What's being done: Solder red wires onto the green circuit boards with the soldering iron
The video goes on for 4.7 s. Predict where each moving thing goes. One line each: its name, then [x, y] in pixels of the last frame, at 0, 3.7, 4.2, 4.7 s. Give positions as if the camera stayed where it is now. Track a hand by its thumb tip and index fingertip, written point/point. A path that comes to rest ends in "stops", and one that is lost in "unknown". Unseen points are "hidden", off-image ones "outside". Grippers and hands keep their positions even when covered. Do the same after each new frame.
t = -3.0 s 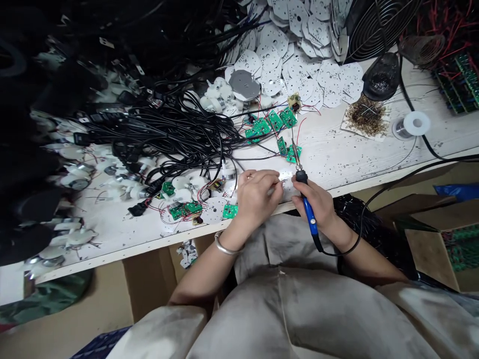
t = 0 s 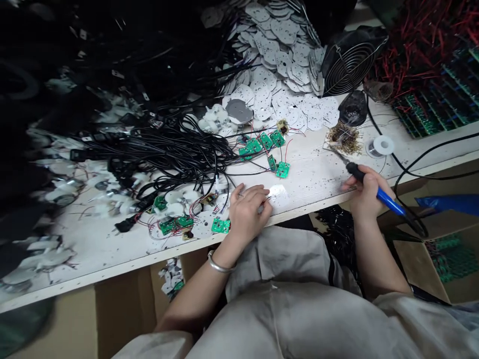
blue soldering iron: [372, 186] [319, 221] [314, 222] [326, 221]
right hand: [364, 175]/[355, 168] [310, 213]/[302, 212] [304, 216]/[298, 215] [312, 213]/[308, 206]

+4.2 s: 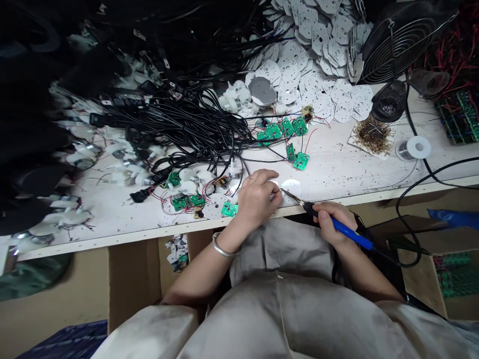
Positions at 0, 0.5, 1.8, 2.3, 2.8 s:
blue soldering iron: [329, 219] [342, 220] hidden hidden hidden
white plastic geared motor: hidden hidden [46, 238] [83, 221] [196, 202]
left hand: [276, 190]/[277, 195] [276, 190]/[277, 195] [65, 220]/[66, 229] [88, 205]/[102, 203] [161, 203]/[215, 187]
right hand: [319, 212]/[313, 209] [328, 210]/[324, 202] unknown

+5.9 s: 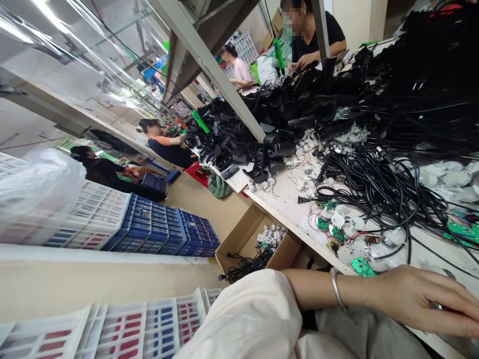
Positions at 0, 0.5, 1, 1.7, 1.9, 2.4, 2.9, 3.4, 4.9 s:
white round LED disc: [458, 315] [458, 315] [458, 315] outside outside stops
left hand: outside outside outside [474, 307]/[471, 309] [474, 305]/[473, 310] [470, 303]/[471, 308] [472, 305]/[473, 308] outside/[478, 316] [463, 308]/[465, 318]

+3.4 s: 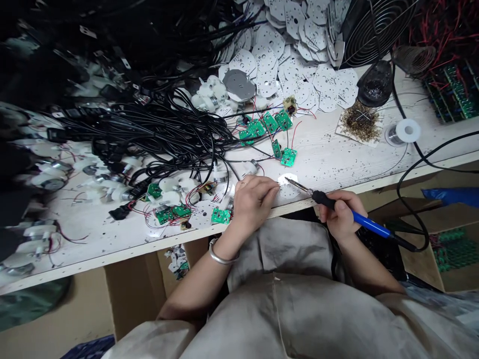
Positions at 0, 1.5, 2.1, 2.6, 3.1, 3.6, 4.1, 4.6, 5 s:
blue soldering iron: [344, 210] [342, 211] [359, 197] [335, 122] [331, 114] [318, 194] [302, 207] [289, 203] [316, 193]
white round LED disc: [288, 185] [288, 185] [261, 197] [244, 200] [241, 202] hidden hidden hidden hidden
white round LED disc: hidden hidden hidden hidden hidden [300, 173] [286, 185] [270, 197] [285, 197]
green circuit board with red wires: [288, 157] [288, 157] [288, 157] [288, 157] [288, 157] [288, 157] [273, 182] [270, 193] [266, 203]
green circuit board with black cable: [276, 149] [276, 149] [276, 149] [276, 149] [276, 149] [276, 149] [259, 173] [261, 176] [292, 150]
left hand: [276, 187]/[279, 188] [274, 189]/[278, 194] [253, 201]/[255, 202] [227, 207]/[232, 207] [224, 210]/[230, 205] [266, 187]/[265, 174] [263, 180]/[249, 175] [259, 182]/[257, 163] [267, 196]/[267, 194]
right hand: [337, 202]/[328, 197] [332, 203]/[322, 201] [351, 193]/[355, 184] [327, 118]/[319, 105] [324, 112]/[317, 100] [310, 187]/[301, 185] [292, 204]/[283, 199] [274, 205]/[273, 190] [304, 193]/[300, 183]

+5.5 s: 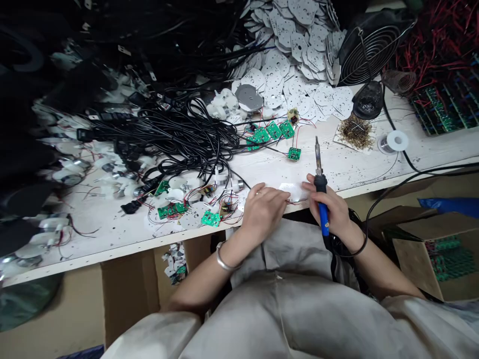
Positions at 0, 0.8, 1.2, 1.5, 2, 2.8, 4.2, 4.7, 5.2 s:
blue soldering iron: [323, 202] [293, 193] [297, 206] [290, 204] [286, 204] [393, 168] [316, 214] [314, 212] [312, 211]
white round LED disc: [291, 192] [279, 195] [276, 194] [276, 188] stops
left hand: [288, 199]/[291, 196] [269, 193]/[269, 194] [269, 196]/[270, 199] [269, 203]/[271, 201] [263, 206]/[267, 204] [273, 196]/[274, 196] [265, 191]/[268, 195] stops
right hand: [309, 201]/[305, 195] [287, 197]/[280, 189] [284, 201]/[279, 196] [273, 202]/[272, 200] [271, 205]/[268, 205] [391, 148]/[378, 148] [306, 204]/[298, 201] [304, 204]/[295, 201] [301, 201]/[293, 200]

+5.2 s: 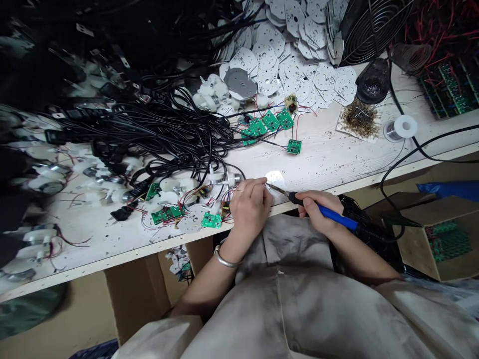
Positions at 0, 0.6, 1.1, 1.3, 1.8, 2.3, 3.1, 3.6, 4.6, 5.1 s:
blue soldering iron: [317, 207] [290, 204] [291, 207] [293, 205] [323, 204] [321, 204] [331, 205] [299, 210] hidden hidden
left hand: [262, 189]/[268, 192] [263, 188]/[267, 192] [264, 189]/[266, 188] [266, 195]/[269, 194] [263, 195]/[267, 196] [263, 195]/[268, 195] [262, 194]/[268, 196] [273, 205]/[271, 200] [62, 238]/[67, 246] [60, 218]/[66, 209]
right hand: [304, 198]/[295, 197] [281, 202]/[277, 192] [280, 200]/[274, 193] [280, 199]/[275, 191] [313, 193]/[303, 195] [308, 194]/[299, 196] [320, 195]/[309, 193] [288, 203]/[286, 193] unknown

